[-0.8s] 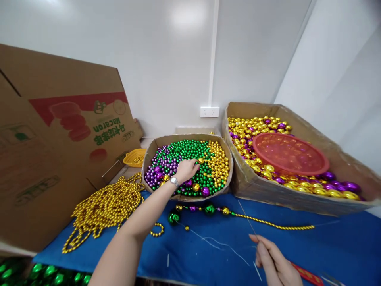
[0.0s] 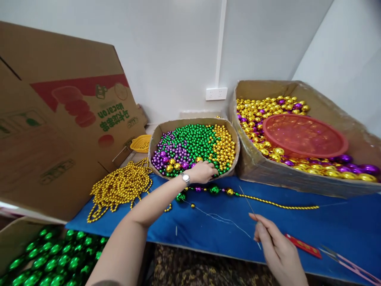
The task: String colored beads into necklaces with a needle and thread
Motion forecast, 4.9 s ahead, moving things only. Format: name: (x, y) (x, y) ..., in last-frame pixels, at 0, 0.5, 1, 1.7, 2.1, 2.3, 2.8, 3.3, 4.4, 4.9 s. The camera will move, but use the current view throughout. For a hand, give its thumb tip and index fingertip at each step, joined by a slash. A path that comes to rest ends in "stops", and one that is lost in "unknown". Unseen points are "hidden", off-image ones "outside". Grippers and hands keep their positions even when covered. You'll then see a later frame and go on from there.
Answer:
long thin needle: (247, 201) (224, 208) (222, 210) (225, 209) (219, 216) (218, 215) (223, 218) (223, 217) (223, 203) (230, 200)
large purple bead: (207, 180) (203, 188) (202, 190) (182, 178) (199, 190) (199, 190) (210, 202) (211, 204) (233, 216) (240, 214)
left hand: (214, 175)/(218, 175) (199, 185)/(205, 180) (202, 190)/(202, 181) (181, 180)/(184, 171) (195, 187)/(198, 185) (195, 187)/(198, 185) (208, 204)/(209, 194) (209, 208)/(210, 196) (216, 168)/(220, 166) (217, 167)/(219, 166)
right hand: (257, 225)/(249, 215) (242, 233)/(234, 224) (243, 238)/(234, 228) (247, 239)/(237, 228) (240, 240)/(230, 229) (240, 241)/(230, 229) (237, 235)/(229, 228) (239, 237)/(231, 227) (246, 235)/(237, 223) (253, 233)/(244, 222)

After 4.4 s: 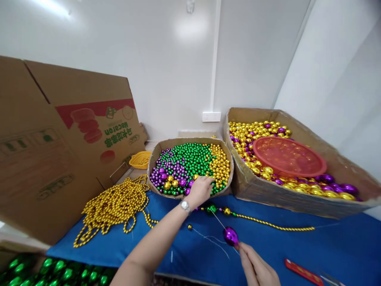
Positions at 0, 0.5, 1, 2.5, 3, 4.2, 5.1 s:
small green bead: hidden (213, 185) (209, 205) hidden (229, 225) (226, 224) (223, 225)
large gold bead: hidden hidden hidden hidden hidden (206, 198) (214, 209)
left hand: (212, 186)/(216, 184) (213, 184)/(216, 183) (207, 202)/(211, 202) (187, 171)/(185, 168) (188, 172)/(186, 168) (205, 196)/(208, 190) (213, 211)/(212, 202)

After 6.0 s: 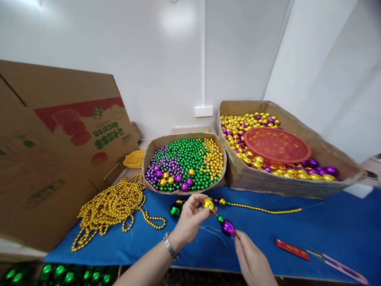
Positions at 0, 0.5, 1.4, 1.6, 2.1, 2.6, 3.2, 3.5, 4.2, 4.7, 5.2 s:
long thin needle: (217, 215) (217, 217) (221, 218) (219, 215) (216, 207) (213, 200) (215, 215) (215, 216) (217, 219) (226, 200) (223, 200)
large purple bead: (227, 228) (230, 231) (228, 231) (229, 230) (230, 229) (231, 227) (228, 228) (227, 229) (225, 228) (228, 222) (218, 224)
small green bead: (220, 219) (222, 222) (223, 221) (223, 221) (224, 220) (225, 218) (220, 219) (219, 220) (220, 222) (198, 221) (172, 220)
large gold bead: (208, 205) (209, 208) (217, 209) (217, 209) (218, 208) (219, 208) (212, 209) (211, 210) (214, 214) (227, 211) (179, 222)
small purple bead: hidden hidden hidden hidden hidden (184, 165) (198, 193) (199, 194) (208, 206) (199, 215) (187, 226)
left hand: (210, 210)/(207, 199) (211, 213)/(206, 201) (216, 209)/(218, 200) (203, 184)/(209, 184) (174, 165)/(174, 165) (186, 169)/(186, 168) (197, 192)/(198, 190) (197, 193)/(199, 189) (208, 202)/(207, 203) (228, 202)/(227, 203) (222, 193)/(223, 194)

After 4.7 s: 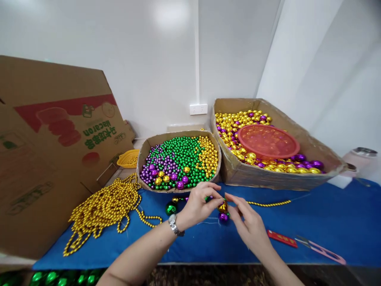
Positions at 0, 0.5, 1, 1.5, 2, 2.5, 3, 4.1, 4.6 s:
long thin needle: (221, 196) (218, 196) (242, 202) (323, 186) (290, 187) (262, 188) (224, 210) (208, 211) (206, 210)
large purple bead: (223, 217) (214, 219) (207, 218) (184, 215) (163, 213) hidden hidden (161, 213) (161, 213)
small green bead: (194, 218) (169, 218) stops
large gold bead: (223, 207) (176, 220) stops
small purple bead: (195, 212) (184, 223) stops
left hand: (223, 198)/(222, 199) (218, 189)/(218, 190) (234, 236)/(232, 234) (196, 217)/(195, 218) (187, 213)/(181, 212) (184, 184)/(182, 184) (183, 183)/(181, 180) (104, 277)/(101, 277) unknown
right hand: (229, 209)/(223, 199) (223, 209)/(217, 208) (249, 202)/(241, 201) (304, 194)/(301, 199) unknown

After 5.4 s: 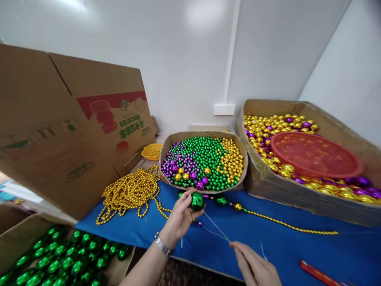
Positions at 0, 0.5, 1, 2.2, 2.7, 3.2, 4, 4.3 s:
long thin needle: (217, 227) (215, 228) (227, 235) (224, 239) (220, 212) (241, 206) (238, 207) (234, 209)
extra-large green bead: (197, 202) (196, 203) (204, 222) (210, 222) (229, 226) (251, 225) (249, 225) (242, 224)
small gold bead: hidden hidden hidden hidden hidden hidden (229, 176) (222, 189)
left hand: (191, 196)/(195, 190) (196, 203)/(194, 193) (200, 216)/(205, 211) (202, 216)/(212, 213) (224, 221)/(230, 208) (231, 181)/(234, 180) (230, 178)/(231, 177) (221, 188)/(223, 186)
right hand: (239, 254)/(229, 244) (238, 256)/(227, 245) (249, 263)/(239, 250) (238, 256)/(229, 248) (244, 246)/(235, 243) (259, 243)/(254, 241) (261, 244)/(254, 237) (257, 244)/(249, 236)

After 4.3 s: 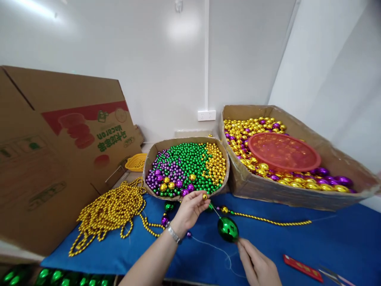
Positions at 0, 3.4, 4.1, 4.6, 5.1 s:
long thin needle: (218, 214) hidden hidden (210, 231) (214, 234)
extra-large green bead: (227, 229) (187, 233) (187, 233) hidden hidden
small gold bead: (205, 196) (196, 241) stops
left hand: (204, 194)/(206, 192) (195, 190)/(195, 186) (189, 200)/(191, 195) (189, 204)/(189, 201) (194, 206)/(190, 202)

